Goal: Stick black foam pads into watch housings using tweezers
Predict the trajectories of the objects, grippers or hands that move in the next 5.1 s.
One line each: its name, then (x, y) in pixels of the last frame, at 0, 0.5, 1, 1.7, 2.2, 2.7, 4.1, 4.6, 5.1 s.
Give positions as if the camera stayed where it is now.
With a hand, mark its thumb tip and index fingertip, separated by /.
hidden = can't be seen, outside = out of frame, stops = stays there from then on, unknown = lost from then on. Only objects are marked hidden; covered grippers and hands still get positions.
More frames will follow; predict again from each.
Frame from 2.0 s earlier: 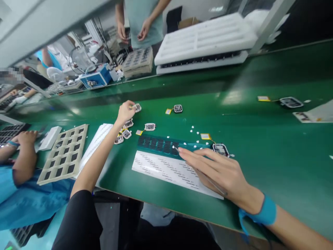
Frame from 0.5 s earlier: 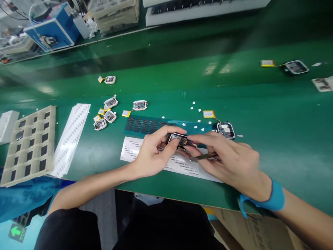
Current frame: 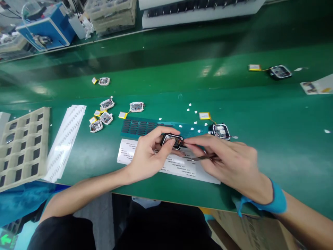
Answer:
metal tweezers: (204, 157) (201, 150) (198, 143) (198, 151) (198, 156) (187, 176) (209, 138) (228, 129) (219, 135)
black watch housing with battery: (172, 142) (195, 148) (180, 144) (180, 147) (175, 143) (179, 152) (183, 156) (186, 159) (191, 162)
left hand: (177, 140)/(180, 135) (194, 145)/(186, 142) (187, 145)/(179, 138) (179, 151)/(180, 145) (179, 146)/(177, 140) (180, 151)/(175, 151) (186, 157)/(188, 157) (184, 159)/(189, 157) (193, 174)/(195, 163)
right hand: (200, 141)/(188, 145) (207, 144)/(188, 140) (201, 137)/(189, 133) (205, 150)/(184, 141) (206, 145)/(186, 138) (196, 156)/(180, 146) (196, 136)/(198, 155) (212, 130)/(208, 144) (203, 135)/(199, 148)

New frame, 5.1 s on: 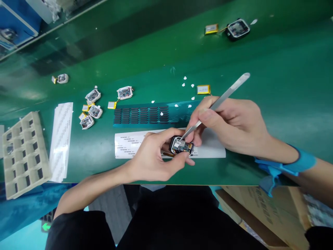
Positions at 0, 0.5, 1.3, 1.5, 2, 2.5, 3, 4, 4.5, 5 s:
metal tweezers: (214, 106) (210, 108) (205, 110) (209, 109) (211, 109) (216, 114) (210, 119) (248, 104) (222, 137) (203, 160)
black watch housing with battery: (181, 146) (181, 148) (181, 149) (182, 149) (181, 149) (167, 127) (170, 126) (142, 94) (154, 103) (161, 115)
left hand: (190, 156)/(192, 144) (192, 158)/(192, 148) (190, 161)/(191, 151) (192, 162)/(191, 152) (193, 157)/(190, 151) (170, 120)/(178, 116) (167, 127)/(173, 124) (139, 91)/(143, 102) (153, 104)/(144, 111) (162, 115)/(148, 124)
right hand: (193, 110)/(194, 127) (192, 111)/(193, 128) (190, 113)/(191, 130) (189, 115)/(190, 130) (190, 114)/(190, 130) (195, 115)/(192, 123) (191, 123)/(181, 125) (212, 94)/(207, 76) unknown

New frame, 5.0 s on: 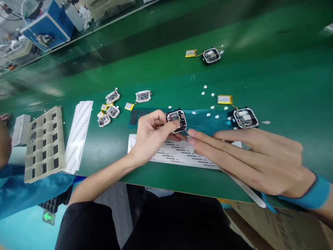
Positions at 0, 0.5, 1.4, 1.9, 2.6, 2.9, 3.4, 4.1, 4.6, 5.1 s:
metal tweezers: (226, 172) (224, 175) (234, 168) (235, 162) (238, 171) (227, 166) (211, 154) (191, 139) (191, 148) (197, 150)
black watch housing with battery: (177, 122) (176, 125) (170, 117) (109, 65) (93, 79) stops
black watch housing with battery: (211, 56) (211, 56) (211, 56) (211, 56) (190, 55) (182, 62) (171, 82) (136, 144) (170, 140) (173, 144)
left hand: (183, 122)/(167, 129) (185, 125)/(167, 131) (188, 121)/(177, 105) (117, 75)/(118, 67) (183, 61)/(185, 58) (189, 60)/(185, 60) (180, 65)/(174, 58) (170, 127)/(171, 120) (174, 139)/(185, 130) (180, 142)/(185, 141)
right hand: (209, 152)/(193, 144) (208, 152)/(186, 152) (213, 149)/(197, 138) (222, 144)/(207, 140) (208, 149)/(192, 145) (201, 149)/(183, 146) unknown

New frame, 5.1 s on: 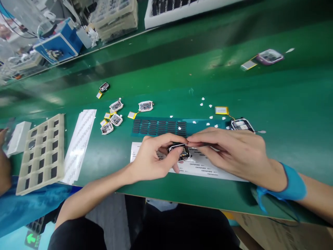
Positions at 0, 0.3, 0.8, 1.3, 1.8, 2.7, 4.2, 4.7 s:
metal tweezers: (201, 157) (205, 159) (203, 134) (207, 157) (205, 161) hidden (217, 140) (220, 117)
black watch housing with battery: (179, 151) (181, 155) (175, 147) (175, 148) (175, 147) (180, 150) (202, 162) (200, 167)
left hand: (183, 150)/(189, 149) (187, 152)/(188, 149) (182, 144)/(183, 142) (180, 143)/(181, 139) (181, 144)/(178, 138) (186, 153)/(190, 136) (189, 161)/(200, 162) (189, 164)/(205, 166)
right hand: (198, 137)/(189, 143) (204, 140)/(184, 144) (215, 122)/(191, 119) (195, 136)/(184, 130) (202, 141)/(182, 138) (186, 145)/(190, 151) (204, 148)/(215, 159) (215, 115)/(214, 134)

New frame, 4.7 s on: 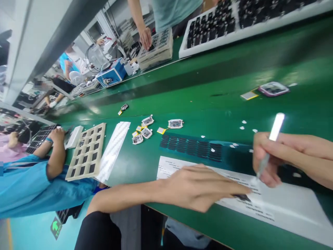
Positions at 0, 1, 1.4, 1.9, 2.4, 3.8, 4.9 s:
metal tweezers: (270, 146) (283, 147) (288, 157) (280, 158) (275, 158) (278, 161) (309, 158)
black watch housing with battery: (241, 197) (218, 175) (218, 176) (222, 180) (224, 181) (223, 184) (217, 173)
left hand: (227, 192)/(249, 200) (216, 167)/(214, 156) (210, 166)/(226, 163) (213, 174)/(225, 163) (215, 178)/(230, 170) (222, 180)/(230, 175) (219, 166)/(217, 162)
right hand: (261, 143)/(262, 165) (262, 145)/(253, 158) (251, 155)/(249, 161) (245, 159)/(255, 160) (238, 160)/(252, 161) (239, 165)/(245, 163) (272, 155)/(248, 149)

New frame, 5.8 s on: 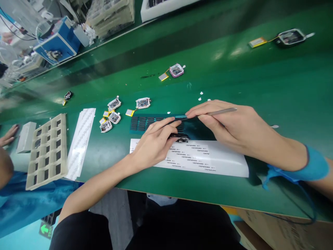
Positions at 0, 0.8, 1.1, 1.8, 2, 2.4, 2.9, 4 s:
metal tweezers: (208, 114) (215, 112) (217, 112) (235, 106) (230, 119) (218, 165) (204, 163) (206, 162)
black watch housing with battery: (181, 138) (182, 138) (182, 139) (180, 140) (150, 110) (162, 122) (160, 127) (163, 124)
black foam pad: hidden hidden hidden (186, 100) (180, 103) (168, 126) hidden hidden
left hand: (173, 137)/(178, 136) (175, 137)/(179, 135) (175, 137)/(179, 135) (174, 139)/(179, 140) (152, 119)/(155, 116) (161, 123)/(158, 126) (168, 125)/(155, 132) (171, 123)/(163, 128)
right hand: (198, 118)/(191, 127) (199, 120)/(187, 122) (201, 117)/(190, 123) (205, 106)/(198, 105) (204, 111)/(191, 109) (222, 151)/(186, 144) (197, 148)/(170, 150) (198, 149)/(179, 149)

